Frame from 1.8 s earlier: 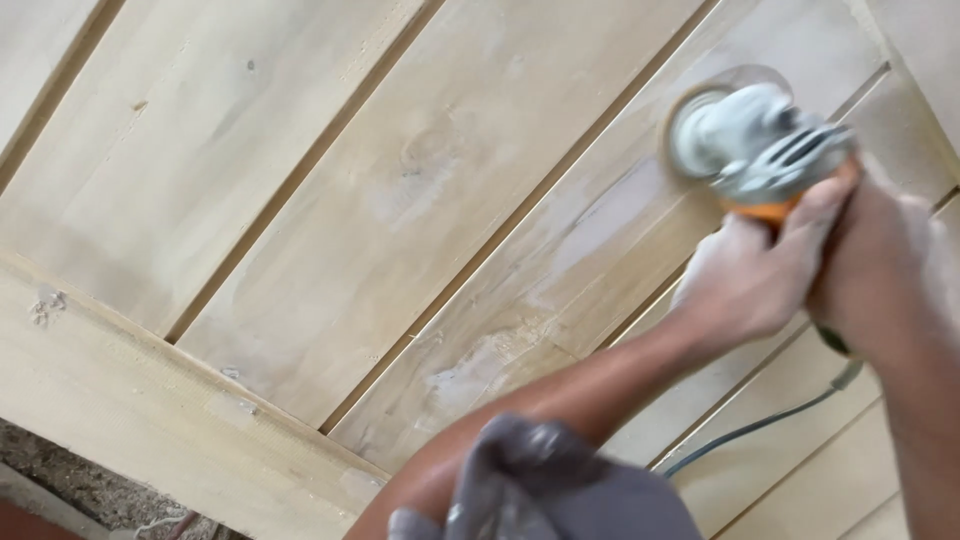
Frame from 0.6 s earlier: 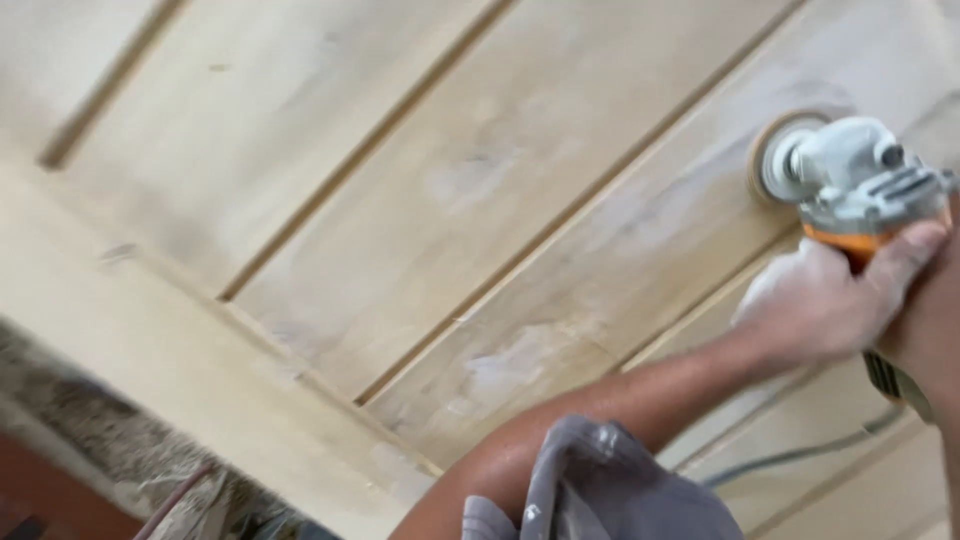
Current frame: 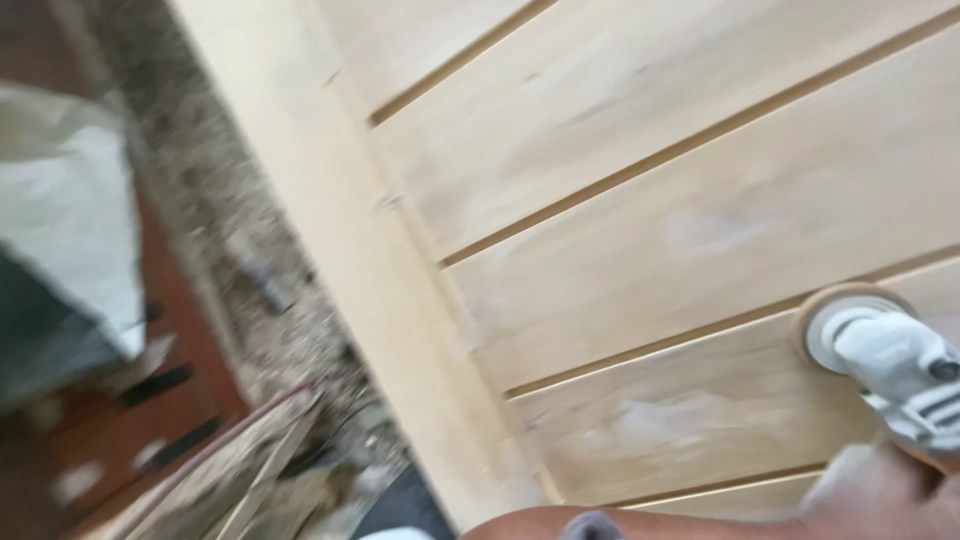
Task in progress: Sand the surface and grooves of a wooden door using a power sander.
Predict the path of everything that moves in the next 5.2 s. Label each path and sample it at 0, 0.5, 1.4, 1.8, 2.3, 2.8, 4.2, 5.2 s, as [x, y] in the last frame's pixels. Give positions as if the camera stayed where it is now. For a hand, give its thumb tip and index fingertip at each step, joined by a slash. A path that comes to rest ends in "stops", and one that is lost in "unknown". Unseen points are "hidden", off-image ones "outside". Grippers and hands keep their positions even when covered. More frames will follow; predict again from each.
orange and grey corded power sander: [930, 402] outside outside outside outside outside outside outside
left hand: outside/[939, 432] outside outside outside outside outside outside outside
right hand: [885, 343]/[848, 328] outside outside outside outside outside outside outside

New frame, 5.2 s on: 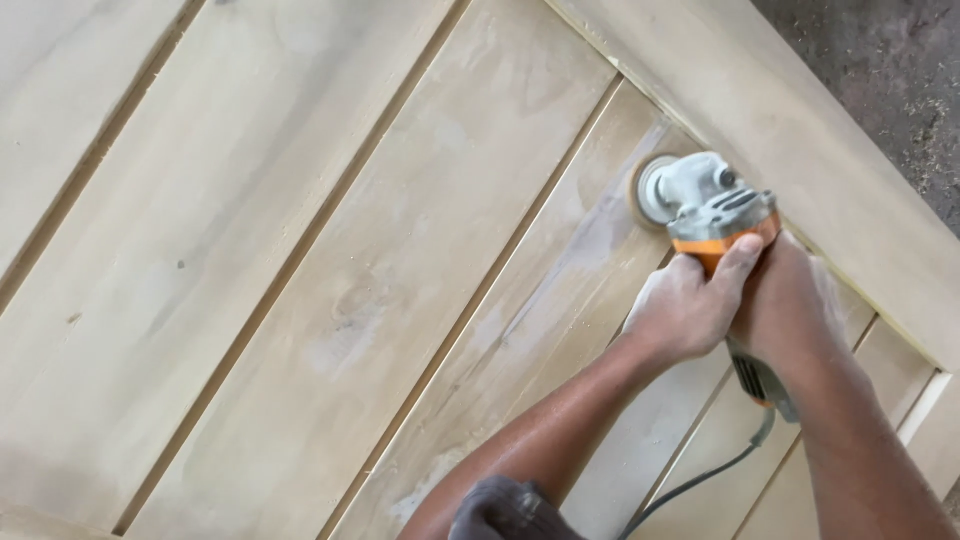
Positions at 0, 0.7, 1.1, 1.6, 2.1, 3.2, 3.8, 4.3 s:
orange and grey corded power sander: [726, 229] [692, 245] [669, 250] [618, 311] [699, 205] [612, 278] [657, 197] [456, 478]
left hand: [747, 234]/[715, 277] [715, 247]/[682, 261] [694, 250]/[677, 268] [639, 315]/[644, 316] [722, 197]/[696, 238] [616, 287]/[633, 275] [679, 188]/[682, 229] [462, 520]/[471, 449]
right hand: [704, 268]/[741, 254] [668, 289]/[688, 255] [660, 284]/[680, 258] [619, 332]/[637, 302] [680, 240]/[710, 222] [620, 302]/[638, 272] [649, 237]/[672, 199] [480, 490]/[468, 442]

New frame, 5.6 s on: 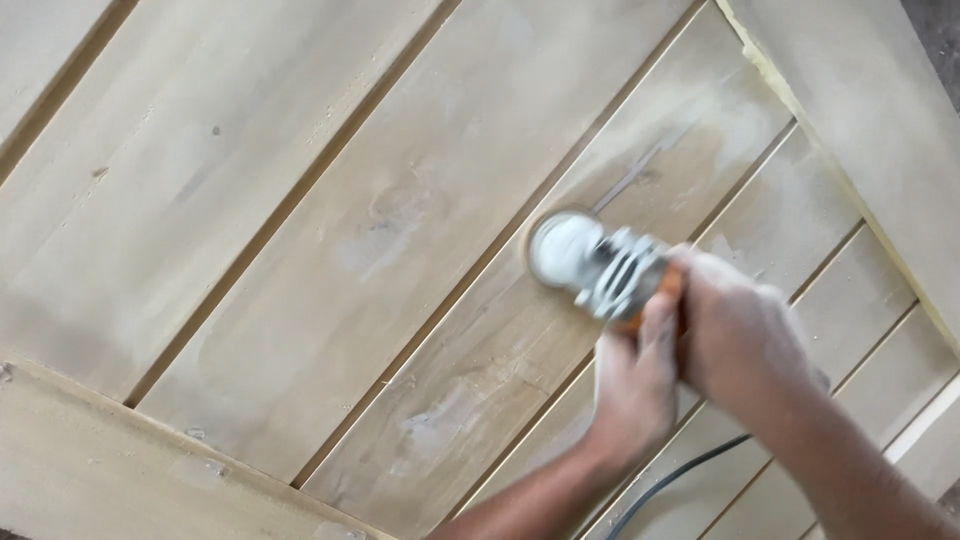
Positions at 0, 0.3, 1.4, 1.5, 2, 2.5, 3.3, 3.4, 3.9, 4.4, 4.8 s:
orange and grey corded power sander: [636, 285] [620, 316] [681, 239] [731, 192] [777, 165] [608, 379] [362, 517] [358, 524] [455, 435] [629, 263] [757, 119]
left hand: [664, 295]/[685, 299] [641, 335]/[655, 304] [713, 251]/[716, 264] [767, 194]/[746, 212] [824, 162]/[769, 213] [619, 412]/[629, 384] outside/[408, 504] outside/[399, 507] [438, 487]/[492, 436] [636, 292]/[660, 262] [785, 119]/[780, 130]
right hand: [646, 317]/[665, 275] [634, 331]/[643, 281] [676, 279]/[695, 233] [713, 226]/[740, 179] [753, 193]/[771, 173] [604, 406]/[627, 358] outside/[372, 489] outside/[370, 491] [465, 457]/[476, 414] [625, 290]/[639, 237] [727, 156]/[756, 95]

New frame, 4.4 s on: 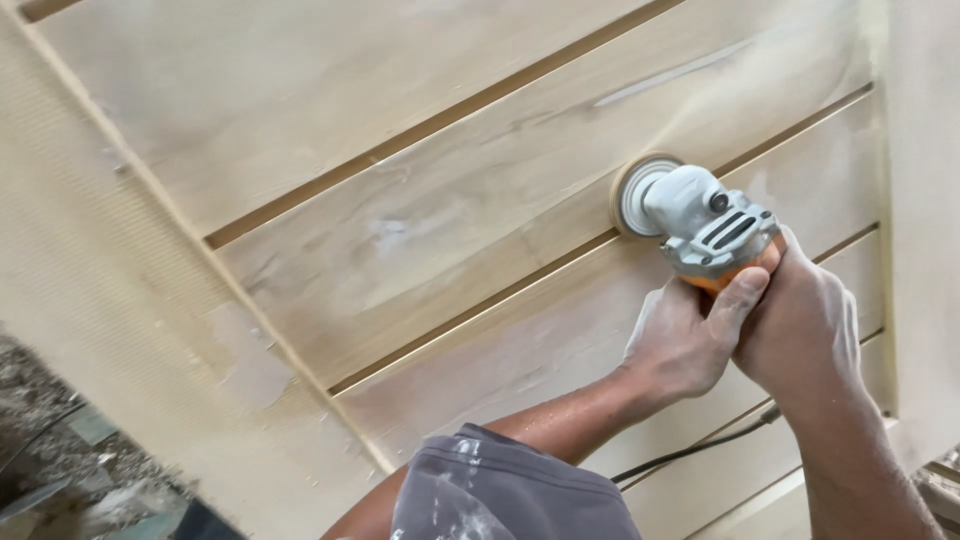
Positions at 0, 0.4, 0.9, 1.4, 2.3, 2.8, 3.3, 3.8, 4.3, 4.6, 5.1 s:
orange and grey corded power sander: [729, 253] [863, 182] [908, 161] [736, 228] [402, 393] [607, 343] [813, 275] [848, 226] [519, 360] [423, 428] [596, 354]
left hand: [761, 272]/[751, 264] [918, 184]/[863, 202] outside/[881, 235] [784, 240]/[734, 265] [392, 429]/[430, 375] [624, 378]/[630, 352] [867, 280]/[811, 303] [918, 226]/[821, 277] [529, 394]/[558, 365] [419, 475]/[448, 399] [611, 393]/[626, 374]
right hand: [707, 277]/[738, 236] [822, 203]/[861, 165] [875, 201]/[889, 171] [698, 273]/[730, 219] [403, 431]/[421, 382] [593, 373]/[633, 344] [774, 300]/[811, 268] [797, 276]/[825, 248] [513, 393]/[545, 342] [446, 460]/[454, 406] [592, 377]/[618, 346]

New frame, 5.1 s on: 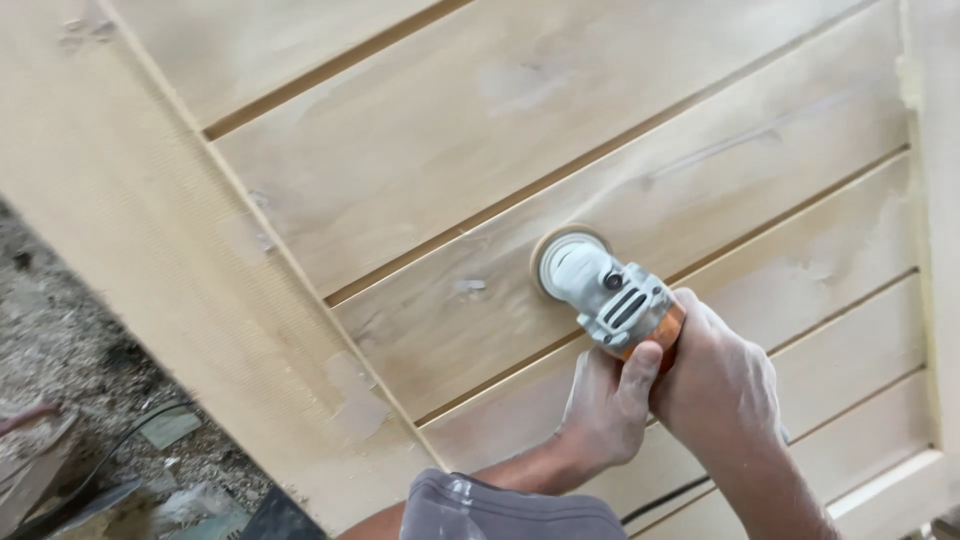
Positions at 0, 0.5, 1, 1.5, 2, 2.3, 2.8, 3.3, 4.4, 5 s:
orange and grey corded power sander: [638, 322] [819, 270] [864, 229] [619, 343] [458, 396] [573, 349] [721, 267] [863, 190] [780, 245] [620, 297]
left hand: [654, 348]/[665, 344] [863, 279]/[828, 281] [929, 225]/[846, 273] [639, 367]/[640, 358] [451, 427]/[496, 390] [568, 373]/[606, 343] [750, 272]/[737, 282] [893, 196]/[807, 257] [841, 251]/[795, 247] [665, 324]/[664, 306]
right hand: [634, 344]/[657, 317] [797, 291]/[825, 266] [822, 268]/[853, 255] [605, 383]/[646, 341] [469, 430]/[491, 385] [573, 384]/[607, 345] [697, 302]/[743, 269] [817, 226]/[840, 204] [745, 287]/[793, 244] [630, 327]/[641, 285]

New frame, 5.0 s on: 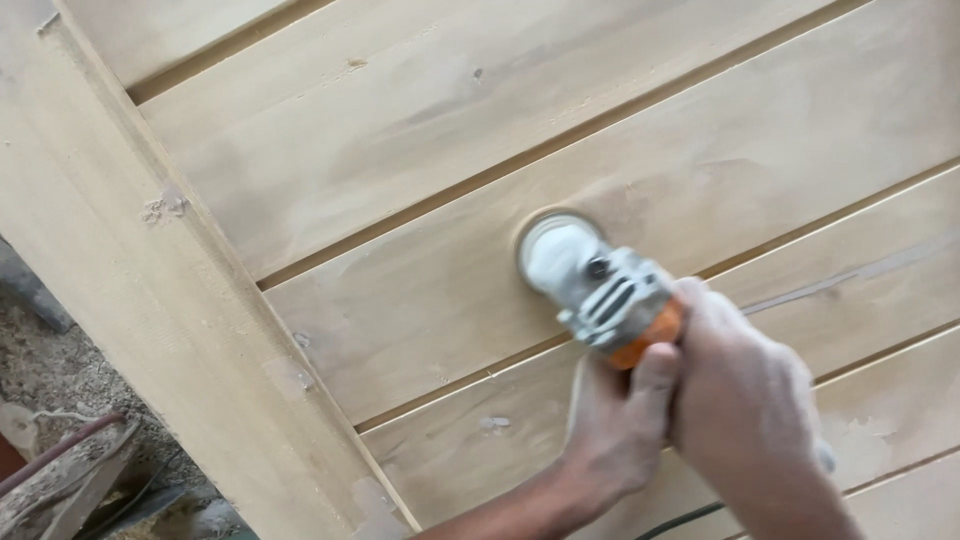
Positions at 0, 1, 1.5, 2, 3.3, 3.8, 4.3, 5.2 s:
orange and grey corded power sander: [630, 315] [593, 296] [746, 208] [827, 186] outside [662, 419] [440, 431] [408, 433]
left hand: [666, 350]/[681, 326] [608, 328]/[640, 291] [787, 222]/[766, 256] [893, 195]/[836, 233] outside/[888, 331] [672, 463]/[660, 420] [421, 469]/[475, 442] [371, 475]/[440, 456]
right hand: [638, 347]/[655, 303] [612, 325]/[634, 297] [721, 241]/[780, 221] [819, 209]/[864, 206] [901, 292]/[933, 270] [642, 455]/[679, 409] [433, 486]/[474, 436] [405, 480]/[453, 438]

